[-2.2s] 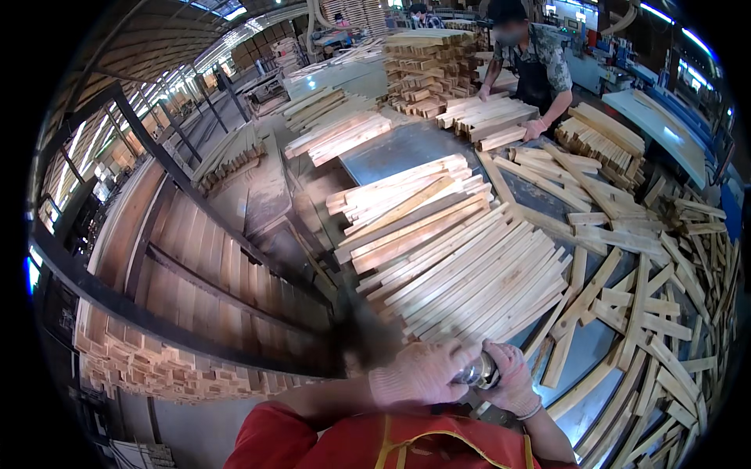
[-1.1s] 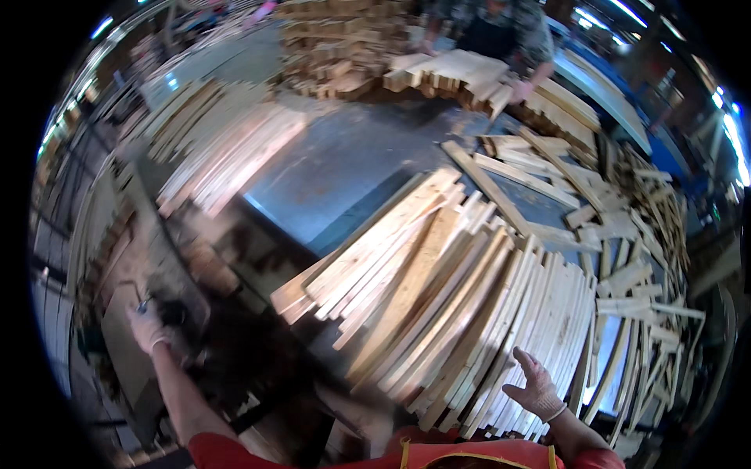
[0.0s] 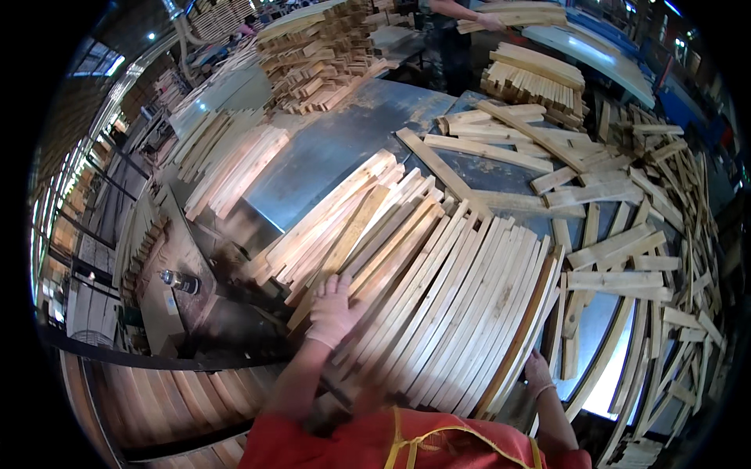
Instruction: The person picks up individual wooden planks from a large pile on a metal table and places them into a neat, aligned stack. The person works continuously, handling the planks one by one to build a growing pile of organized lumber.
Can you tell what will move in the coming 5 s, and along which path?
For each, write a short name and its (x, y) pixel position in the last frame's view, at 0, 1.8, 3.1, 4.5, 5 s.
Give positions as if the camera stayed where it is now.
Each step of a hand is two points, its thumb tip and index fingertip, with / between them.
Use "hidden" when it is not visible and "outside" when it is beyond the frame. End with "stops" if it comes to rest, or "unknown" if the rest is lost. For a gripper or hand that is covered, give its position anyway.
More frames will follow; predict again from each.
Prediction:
row of aligned wooden planks: (411, 281) (312, 216) (327, 214) stops
wooden plank: (534, 334) (527, 314) (518, 270) (417, 240) (417, 240)
wooden plank: hidden (606, 324) (556, 301) (530, 254) (530, 254)
wooden plank: hidden hidden (504, 301) (525, 259) (492, 261)
left hand: (364, 305)/(344, 274) (343, 287)/(333, 254) (470, 319)/(469, 287) (503, 319)/(507, 285) (429, 305)/(440, 276)
right hand: (525, 349)/(520, 344) (513, 358)/(522, 348) (539, 308)/(562, 302) (577, 272)/(577, 277) (548, 289)/(547, 282)

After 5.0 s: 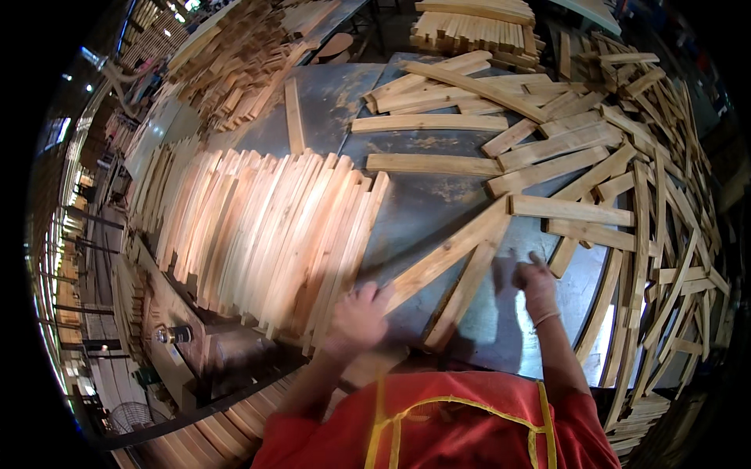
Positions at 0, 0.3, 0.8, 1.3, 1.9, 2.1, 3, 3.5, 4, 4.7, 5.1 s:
wooden plank: (467, 285) (467, 285) (494, 282) (591, 346) (629, 298) (622, 292) (602, 290) (435, 251) (355, 257) (355, 257) hidden
wooden plank: (446, 256) (393, 308) (539, 283) (619, 387) (608, 447) (602, 457) hidden hidden hidden hidden hidden
wooden plank: hidden hidden hidden hidden (647, 345) (647, 345) (643, 338) (587, 374) (508, 357) (494, 323) (392, 247)
wooden plank: hidden hidden hidden hidden hidden hidden hidden (653, 388) (653, 388) (616, 298) (439, 281)
left hand: (384, 316)/(390, 284) (327, 339)/(337, 323) (442, 329)/(438, 288) (524, 361)/(526, 319) (572, 342)/(582, 301) (575, 341)/(581, 300) (585, 350)/(577, 316) (415, 333)/(407, 304) (489, 358)/(480, 342) (454, 360)/(442, 357) (428, 336)/(420, 311)
right hand: (522, 267)/(520, 257) (428, 287)/(420, 252) (510, 345)/(510, 337) (594, 399)/(597, 395) (598, 446)/(598, 444) (593, 454)/(593, 453) (612, 400)/(624, 391) (583, 385)/(578, 376) (493, 371)/(487, 367) (564, 314)/(585, 284) (443, 298)/(463, 276)

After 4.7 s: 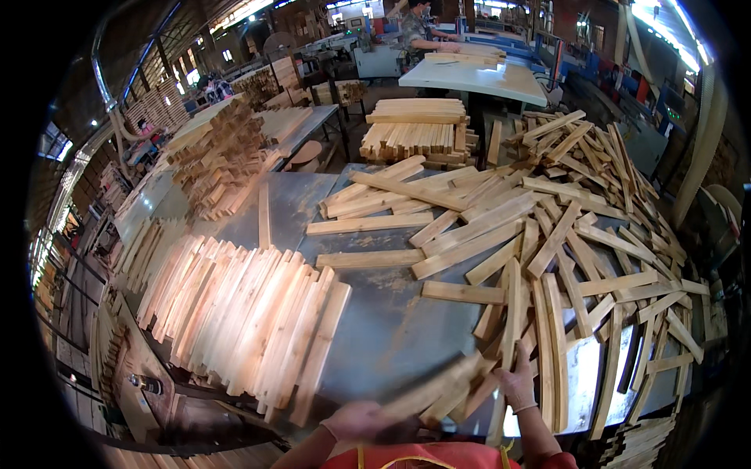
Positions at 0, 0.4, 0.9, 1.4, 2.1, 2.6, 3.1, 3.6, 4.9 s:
wooden plank: (428, 389) (335, 331) hidden hidden hidden hidden hidden hidden hidden
wooden plank: (510, 334) (345, 336) (318, 317) hidden hidden hidden hidden hidden hidden
pair of wooden planks: (552, 349) (552, 349) (552, 349) (547, 342) (349, 337) (328, 335) (327, 333) hidden hidden
wooden plank: hidden hidden hidden hidden hidden hidden (415, 317) (344, 336) hidden
wooden plank: hidden hidden hidden hidden hidden hidden hidden (510, 387) (343, 333)
left hand: (390, 420)/(381, 420) (367, 403)/(361, 383) (318, 390)/(310, 361) (311, 378)/(303, 348) (328, 379)/(313, 351) (336, 381)/(327, 354) (330, 380)/(322, 356) (337, 382)/(330, 356) (341, 388)/(336, 361)
right hand: (497, 371)/(516, 342) (380, 372)/(398, 353) (319, 364)/(332, 352) (534, 371)/(566, 348) (342, 349)/(356, 341) (507, 306)/(511, 306) (400, 376)/(400, 361) (368, 380)/(374, 367) (383, 342)/(386, 337)

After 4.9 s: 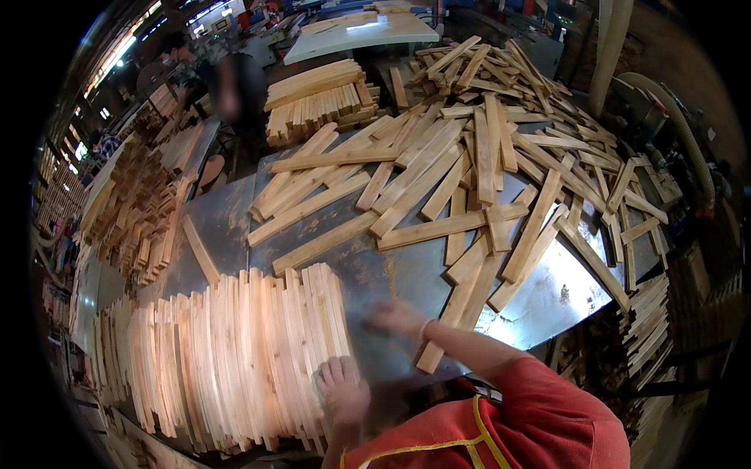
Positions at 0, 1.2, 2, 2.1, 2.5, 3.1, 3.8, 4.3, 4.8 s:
wooden plank: (449, 317) (449, 317) (468, 294) (468, 297) (382, 343) (354, 341) hidden hidden hidden
wooden plank: (533, 225) (533, 225) (528, 229) (529, 243) (428, 326) (370, 343) hidden hidden hidden
wooden plank: hidden hidden (541, 171) (541, 171) (541, 171) (412, 217) (508, 244) (396, 319) (372, 336)
wooden plank: (446, 226) (446, 226) (446, 226) (446, 226) (446, 226) (446, 226) (446, 226) (446, 226) (460, 272)
left hand: (363, 383)/(343, 360) (365, 373)/(345, 351) (430, 369)/(418, 341) (416, 390)/(409, 365) (403, 426)/(403, 413) (386, 401)/(361, 385) (383, 400)/(363, 387) (396, 393)/(364, 375) (392, 389)/(369, 370)
right hand: (378, 318)/(377, 312) (390, 419)/(376, 406) (526, 221)/(522, 223) (524, 239)/(518, 238) (428, 355)/(425, 350) (449, 246)/(446, 225) (482, 258)/(476, 242) (387, 261)/(385, 270) (484, 278)/(475, 263)

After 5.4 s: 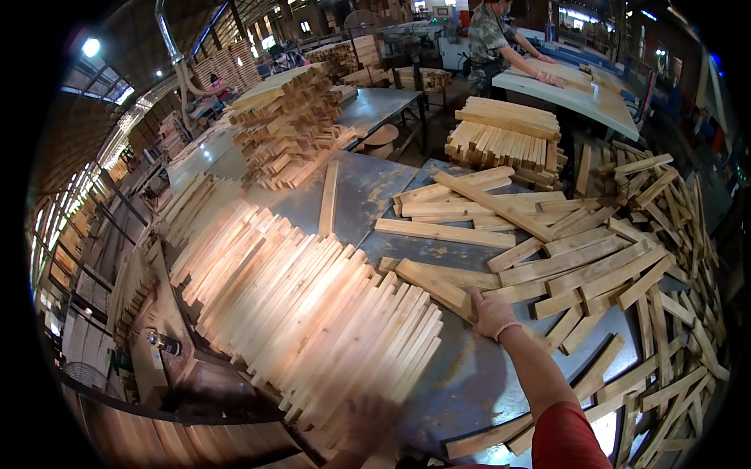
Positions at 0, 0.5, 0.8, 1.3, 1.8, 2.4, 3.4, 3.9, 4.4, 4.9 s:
wooden plank: (437, 290) (453, 377) (431, 378) (445, 378) (445, 378) hidden hidden hidden hidden hidden
wooden plank: (587, 381) (587, 381) (587, 381) (588, 387) (539, 404) (443, 407) hidden hidden hidden hidden
wooden plank: hidden (625, 454) (625, 454) (625, 439) (593, 453) (460, 407) hidden hidden hidden hidden
pair of wooden planks: hidden hidden hidden hidden (646, 354) (646, 354) (630, 363) (484, 386) (470, 382) (466, 368)
left hand: (387, 423)/(389, 406) (396, 424)/(387, 396) (396, 430)/(393, 401) (521, 446)/(536, 416) (458, 457)/(469, 426) (408, 468)/(405, 438) (430, 443)/(434, 411) (469, 438)/(467, 417) (472, 422)/(455, 391) (451, 425)/(441, 398)
right hand: (471, 326)/(477, 300) (434, 394)/(449, 374) (457, 413)/(458, 395) (613, 447)/(632, 437) (591, 465)/(576, 452) (450, 400)/(454, 395) (602, 394)/(627, 388) (472, 436)/(502, 412) (456, 450)/(463, 426) (548, 342)/(551, 334)

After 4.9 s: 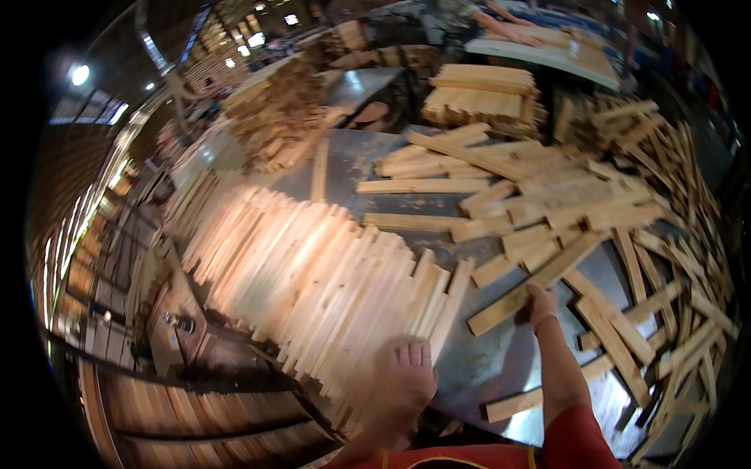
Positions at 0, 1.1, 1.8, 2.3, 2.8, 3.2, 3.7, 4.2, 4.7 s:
pair of wooden planks: (444, 311) (428, 320) hidden hidden hidden hidden hidden hidden hidden
wooden plank: (534, 284) (449, 325) hidden hidden hidden hidden hidden hidden hidden
wooden plank: (557, 387) (520, 384) (559, 388) (559, 388) (540, 364) (497, 344) (453, 352) hidden hidden
wooden plank: hidden (635, 288) (609, 326) (448, 344) (449, 349) hidden hidden hidden hidden
wooden plank: (613, 349) (613, 349) (613, 349) (613, 349) (613, 349) (618, 306) (590, 319) (475, 366) (471, 360)
wooden plank: (610, 314) (610, 314) (610, 314) (610, 314) (610, 314) (610, 314) (610, 314) (610, 314) (627, 307)
left hand: (435, 371)/(421, 342) (437, 382)/(435, 352) (451, 415)/(455, 392) (441, 414)/(439, 385) (460, 418)/(456, 385) (472, 397)/(463, 376) (434, 399)/(420, 372) (440, 402)/(431, 377) (430, 407)/(426, 382)
right hand: (530, 285)/(534, 278) (516, 388)/(520, 365) (608, 342)/(611, 326) (451, 375)/(457, 362) (535, 382)/(549, 367) (592, 301)/(602, 286) (589, 348)/(602, 321) (453, 393)/(463, 378) (608, 327)/(621, 309)

